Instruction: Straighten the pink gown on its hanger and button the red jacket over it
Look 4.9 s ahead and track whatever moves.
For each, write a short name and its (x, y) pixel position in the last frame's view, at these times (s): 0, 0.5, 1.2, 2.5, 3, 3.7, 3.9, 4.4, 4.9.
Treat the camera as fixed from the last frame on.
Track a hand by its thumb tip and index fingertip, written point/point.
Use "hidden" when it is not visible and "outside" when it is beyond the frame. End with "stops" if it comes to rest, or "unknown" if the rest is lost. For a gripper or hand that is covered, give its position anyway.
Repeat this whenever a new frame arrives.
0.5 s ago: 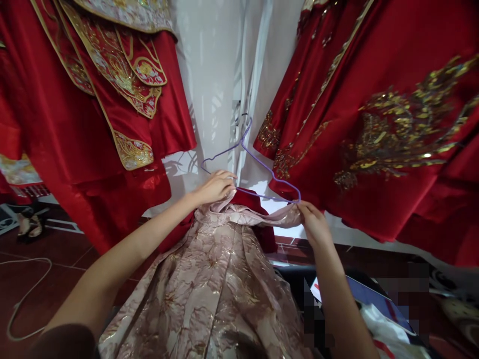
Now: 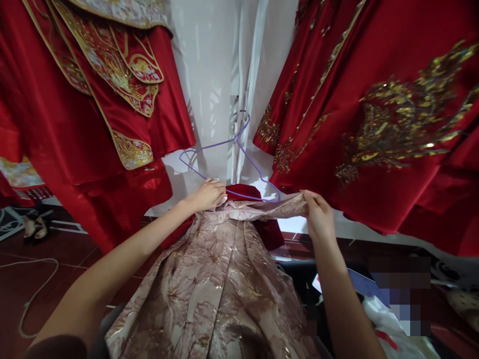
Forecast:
purple clothes hanger: (235, 165) (240, 164) (240, 160) (238, 162) (238, 160) (238, 162) (239, 163) (242, 163) (243, 153)
red jacket with beaded brooch: (247, 197) (247, 197) (247, 197) (247, 197) (210, 179) (219, 182) (221, 185) (237, 181) (235, 189)
left hand: (226, 195)/(223, 198) (255, 195)/(252, 201) (184, 176)/(185, 178) (180, 193)/(177, 194) (218, 135)/(216, 135) (223, 163)/(217, 165) stops
right hand: (306, 193)/(303, 193) (279, 159)/(278, 161) (277, 158)/(279, 161) (275, 159)/(279, 163) (270, 165)/(273, 169) (243, 175)/(249, 173) (255, 166)/(261, 161) (313, 175)/(317, 161) (252, 169)/(255, 174)

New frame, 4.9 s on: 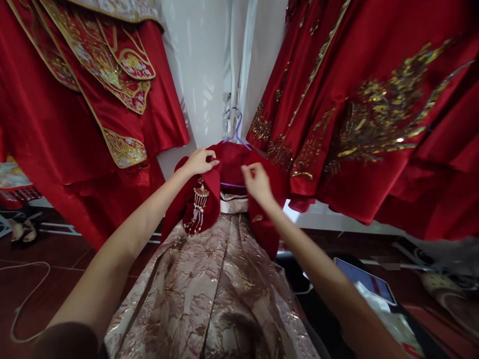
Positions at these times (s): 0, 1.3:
purple clothes hanger: (237, 150) (236, 134)
left hand: (218, 163)/(214, 162) (226, 193)/(219, 187)
right hand: (244, 166)/(248, 171) (233, 190)/(232, 182)

